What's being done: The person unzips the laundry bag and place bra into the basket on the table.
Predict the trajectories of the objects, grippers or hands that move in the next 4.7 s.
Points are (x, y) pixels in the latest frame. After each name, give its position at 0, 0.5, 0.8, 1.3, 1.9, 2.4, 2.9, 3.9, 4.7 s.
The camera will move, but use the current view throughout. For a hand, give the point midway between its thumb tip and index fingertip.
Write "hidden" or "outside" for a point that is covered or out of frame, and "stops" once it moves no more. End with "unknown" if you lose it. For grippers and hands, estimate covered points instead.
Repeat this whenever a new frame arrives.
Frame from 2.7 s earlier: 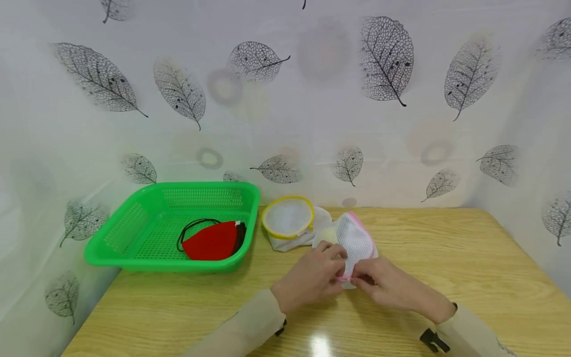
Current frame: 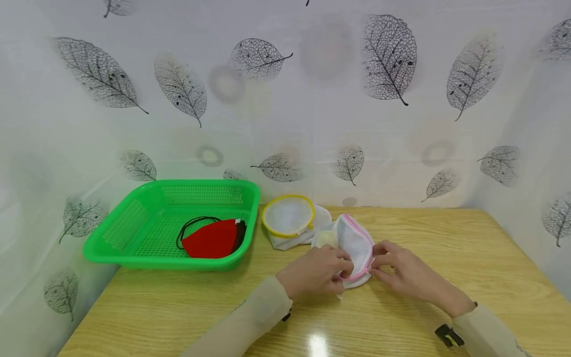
left hand: (339, 282) (339, 281) (338, 282) (338, 282) (344, 275) (349, 268) stops

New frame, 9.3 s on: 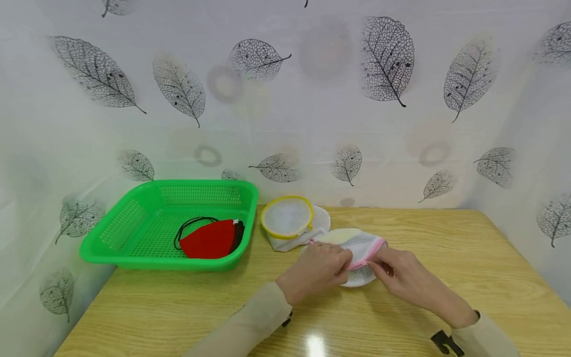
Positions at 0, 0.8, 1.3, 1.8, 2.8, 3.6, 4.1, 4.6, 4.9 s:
left hand: (343, 269) (342, 270) (341, 271) (340, 270) (350, 269) (354, 272) stops
right hand: (371, 269) (372, 266) (374, 265) (374, 266) (370, 270) (377, 264) (378, 261) (380, 259) (382, 256)

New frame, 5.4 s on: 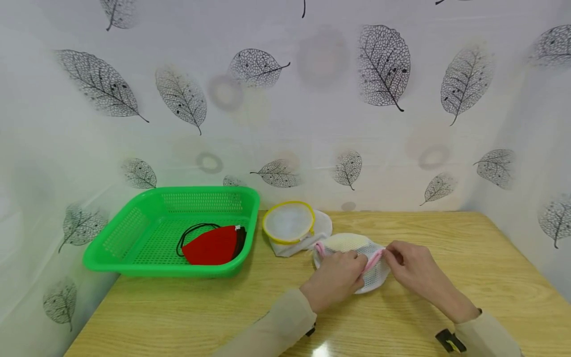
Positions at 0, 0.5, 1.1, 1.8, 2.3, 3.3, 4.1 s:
left hand: (360, 275) (361, 275) (365, 263) (360, 259) (357, 258) stops

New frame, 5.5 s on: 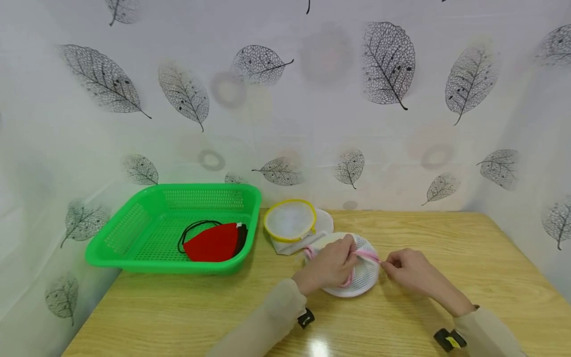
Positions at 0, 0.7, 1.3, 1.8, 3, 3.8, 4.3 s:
left hand: (354, 257) (358, 259) (333, 250) (337, 257) (340, 252) (318, 254) (310, 268)
right hand: (385, 271) (384, 268) (393, 247) (378, 252) (354, 270) (355, 272) (368, 273)

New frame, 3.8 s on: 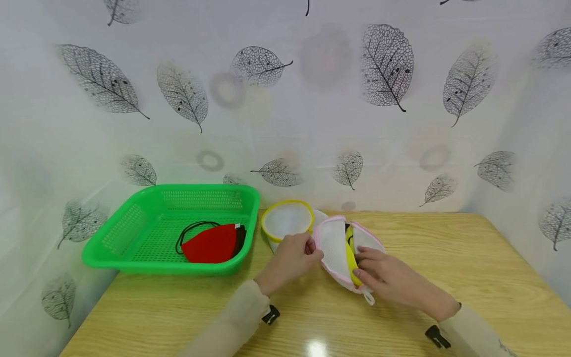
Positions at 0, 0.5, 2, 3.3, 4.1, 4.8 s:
yellow bra with black straps: (352, 259) (356, 255) (353, 253) (349, 252) (347, 256) (358, 247)
left hand: (317, 255) (309, 269) (310, 277) (308, 274) (321, 278) (310, 273)
right hand: (354, 273) (367, 274) (349, 240) (352, 256) (349, 266) (367, 251)

